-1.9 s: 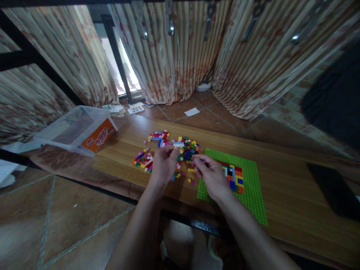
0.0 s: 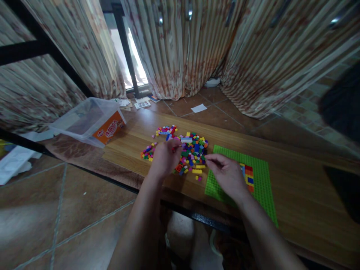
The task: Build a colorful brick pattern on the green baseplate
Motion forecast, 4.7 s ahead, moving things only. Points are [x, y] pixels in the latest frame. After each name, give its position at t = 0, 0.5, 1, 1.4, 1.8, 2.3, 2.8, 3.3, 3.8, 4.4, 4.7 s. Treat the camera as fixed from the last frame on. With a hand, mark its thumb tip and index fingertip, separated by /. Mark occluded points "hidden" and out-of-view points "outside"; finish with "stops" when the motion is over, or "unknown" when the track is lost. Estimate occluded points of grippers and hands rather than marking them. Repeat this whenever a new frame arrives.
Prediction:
left hand: [181, 150]/[184, 148] [167, 139]/[169, 138] [169, 154]/[169, 154] [168, 158]/[168, 157] [166, 152]/[168, 156] [163, 149]/[165, 152] [165, 159]/[172, 152] [170, 156]/[173, 150] [168, 154]/[172, 152] [171, 148]/[173, 149] [171, 148]/[173, 150]
right hand: [208, 161]/[203, 159] [179, 174]/[178, 167] [187, 167]/[185, 161] [188, 167]/[185, 163] [191, 166]/[187, 162] [192, 165]/[189, 162] [193, 165]/[189, 162] [193, 166]/[189, 163] [194, 163]/[191, 161] [184, 141]/[182, 140] [186, 145]/[182, 142]

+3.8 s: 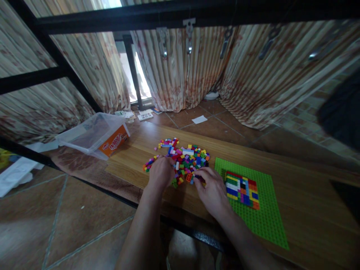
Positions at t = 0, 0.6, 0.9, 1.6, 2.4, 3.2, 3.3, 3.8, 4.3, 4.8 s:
long light blue brick: [188, 152] [187, 151] [187, 157] [202, 160] [231, 169] [234, 172] [234, 172] [234, 172] [236, 173] [232, 175]
white brick: [177, 166] [177, 166] [176, 166] [201, 169] [222, 172] [221, 170] [221, 169] [224, 168] [224, 169] [224, 171]
left hand: [170, 167]/[174, 165] [174, 162]/[175, 162] [174, 162]/[176, 163] [202, 164]/[201, 169] [222, 169]/[221, 177] [219, 174]/[221, 177] [219, 174]/[221, 176] [226, 172]/[224, 173] [224, 174]/[225, 173] [222, 175]/[227, 178]
right hand: [197, 177]/[193, 175] [186, 153]/[184, 153] [188, 158]/[184, 155] [201, 164]/[200, 165] [233, 165]/[230, 169] [239, 173]/[231, 172] [238, 173]/[230, 172] [237, 173]/[229, 171] [241, 173]/[235, 173] [229, 178]/[227, 172]

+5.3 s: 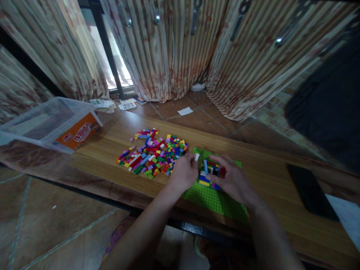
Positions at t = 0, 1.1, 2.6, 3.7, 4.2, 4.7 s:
white brick: [197, 157] [199, 159] [203, 163] [206, 165] [205, 162] [206, 162]
left hand: [196, 162]/[200, 165] [198, 165]/[202, 167] [207, 163]/[204, 168] [200, 165]/[206, 164] [200, 174]/[209, 169] [202, 178]/[207, 171]

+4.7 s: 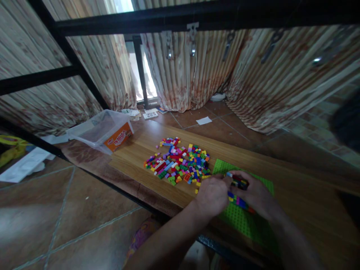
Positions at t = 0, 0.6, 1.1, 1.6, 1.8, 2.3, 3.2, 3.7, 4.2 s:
long red brick: hidden hidden hidden [191, 158] [226, 173] [245, 178] [234, 179] stops
white brick: hidden hidden hidden hidden [220, 169] [220, 170] [224, 172] [224, 173] [227, 175]
left hand: [226, 191]/[231, 185] [157, 162]/[159, 161] [160, 167]/[162, 168] [199, 164]/[194, 167] [228, 175]/[220, 177] [226, 170]/[220, 176] [223, 174]/[224, 179] [222, 175]/[224, 180] [223, 175]/[227, 176]
right hand: [228, 186]/[228, 175] [227, 187]/[228, 175] [228, 187]/[228, 175] [232, 179]/[234, 166] [222, 186]/[226, 167] [239, 186]/[241, 172] [228, 185]/[228, 175] [227, 186]/[228, 175] [252, 175]/[248, 166]

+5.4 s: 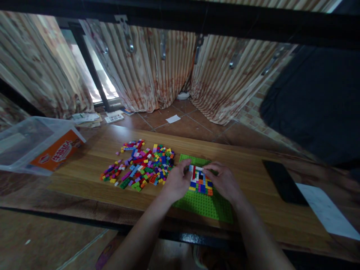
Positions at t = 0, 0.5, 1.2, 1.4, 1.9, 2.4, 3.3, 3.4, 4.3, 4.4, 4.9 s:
small yellow brick: hidden hidden hidden hidden hidden hidden [197, 168] [200, 169] [207, 166] [204, 168] [201, 168]
long flat red brick: hidden hidden hidden hidden hidden hidden [190, 169] [194, 169] [182, 168] [183, 171] [191, 186]
left hand: [190, 173]/[194, 162] [194, 174]/[198, 167] [193, 174]/[194, 162] [181, 165]/[181, 154] [120, 161]/[123, 154] [133, 166]/[138, 159] [186, 169]/[190, 171] [190, 171]/[193, 172] [176, 166]/[180, 171] [178, 167]/[181, 173] [186, 179]/[191, 181]
right hand: [204, 170]/[201, 172] [203, 169]/[200, 172] [218, 161]/[213, 161] [220, 162]/[217, 169] [204, 191]/[203, 167] [210, 190]/[205, 167] [200, 173]/[197, 165] [199, 173]/[196, 166] [209, 166]/[206, 164] [206, 168]/[203, 168] [202, 168]/[199, 169]

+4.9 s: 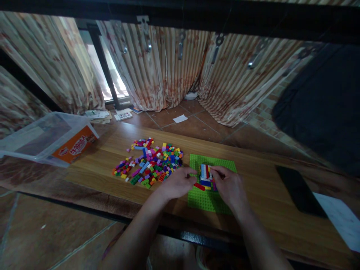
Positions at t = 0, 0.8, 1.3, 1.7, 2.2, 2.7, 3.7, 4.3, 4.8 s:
long flat red brick: [200, 187] [203, 195] [202, 182] [215, 174] [215, 170] [216, 170] [215, 169] [216, 169] hidden
left hand: [195, 179]/[200, 181] [201, 188]/[208, 183] [199, 177]/[203, 174] [204, 176]/[208, 166] [201, 177]/[204, 166] [210, 181]/[210, 167] [212, 180]/[209, 168] [200, 171]/[200, 157] [163, 145]/[161, 139]
right hand: [212, 169]/[208, 170] [211, 168]/[208, 171] [217, 168]/[213, 168] [218, 177]/[214, 175] [218, 170]/[215, 170] [219, 170]/[217, 168] [216, 167]/[218, 167] [236, 160]/[235, 164] [211, 163]/[209, 165]

